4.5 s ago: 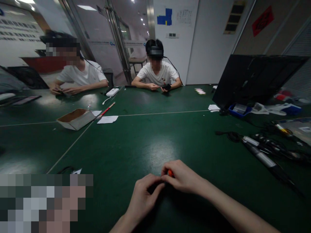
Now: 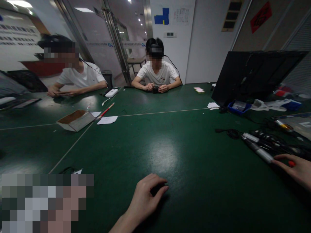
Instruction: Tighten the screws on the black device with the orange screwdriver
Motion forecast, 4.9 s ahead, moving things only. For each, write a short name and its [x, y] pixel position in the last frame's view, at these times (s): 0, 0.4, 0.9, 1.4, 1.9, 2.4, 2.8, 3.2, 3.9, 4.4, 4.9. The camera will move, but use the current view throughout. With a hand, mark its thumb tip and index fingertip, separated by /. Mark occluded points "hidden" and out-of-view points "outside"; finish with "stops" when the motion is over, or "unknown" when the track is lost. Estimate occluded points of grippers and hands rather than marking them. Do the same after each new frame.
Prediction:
orange screwdriver: [291, 164] [288, 163] [280, 160] [246, 161] [226, 157] [199, 151] [169, 145] [170, 143] [167, 151] [162, 155] [161, 156]
black and silver corded device: [267, 157] [266, 156] [265, 155] [232, 157] [175, 173] [152, 183] stops
left hand: [166, 186]/[168, 185] [166, 186]/[168, 185] [165, 186]/[168, 185] [165, 186]/[169, 185] [165, 188]/[169, 179] [154, 190]/[160, 174] [152, 186]/[157, 176] [154, 186]/[158, 177] [158, 184]/[162, 179] [159, 179]/[163, 177] [159, 178]/[164, 178]
right hand: [273, 159]/[275, 160] [272, 158]/[274, 158] [266, 155]/[269, 158] [237, 163]/[235, 156] [187, 179]/[181, 173] [161, 192]/[160, 179] [156, 151]/[154, 149] [166, 152]/[161, 139] [160, 161]/[161, 148] [157, 165]/[156, 154] [158, 168]/[155, 157]

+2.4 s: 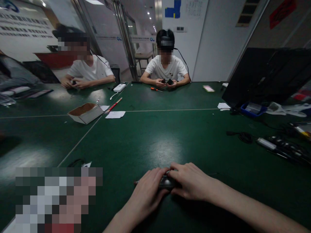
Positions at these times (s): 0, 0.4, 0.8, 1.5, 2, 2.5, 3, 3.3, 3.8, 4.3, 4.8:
orange screwdriver: [215, 155] [186, 146] [190, 145] [183, 152] [177, 156] [176, 157] [175, 160] [174, 167] [178, 158] [178, 158] [175, 159]
black and silver corded device: [161, 183] [163, 179] [162, 179] [163, 181] [163, 181] [162, 181] [162, 181] [162, 181] [165, 174] stops
left hand: [163, 189]/[169, 174] [161, 186]/[166, 175] [163, 185]/[166, 177] [168, 184]/[171, 179] [169, 179]/[172, 177] [170, 178]/[174, 179] [169, 177]/[174, 179] [170, 181]/[173, 179] [172, 175]/[176, 172] [171, 174]/[174, 171] [171, 171]/[174, 172]
right hand: [171, 193]/[169, 179] [171, 151]/[169, 149] [185, 154]/[181, 140] [176, 162]/[176, 149] [172, 166]/[171, 154] [173, 169]/[170, 157] [172, 173]/[169, 161] [168, 176]/[170, 170] [176, 163]/[172, 159] [180, 164]/[175, 159] [176, 163]/[174, 161]

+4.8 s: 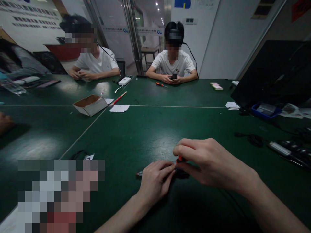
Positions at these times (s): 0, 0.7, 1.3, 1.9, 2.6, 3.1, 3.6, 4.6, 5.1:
left hand: [173, 170]/[177, 171] [174, 170]/[178, 168] [174, 172]/[177, 168] [173, 172]/[178, 165] [174, 172]/[178, 164] [174, 171]/[178, 166] stops
right hand: [180, 164]/[178, 161] [180, 166]/[180, 159] [182, 166]/[178, 161] [185, 167]/[182, 162] [186, 165]/[183, 161] [185, 165]/[179, 162] [188, 167]/[182, 164] [180, 160]/[181, 156] [185, 161]/[181, 159]

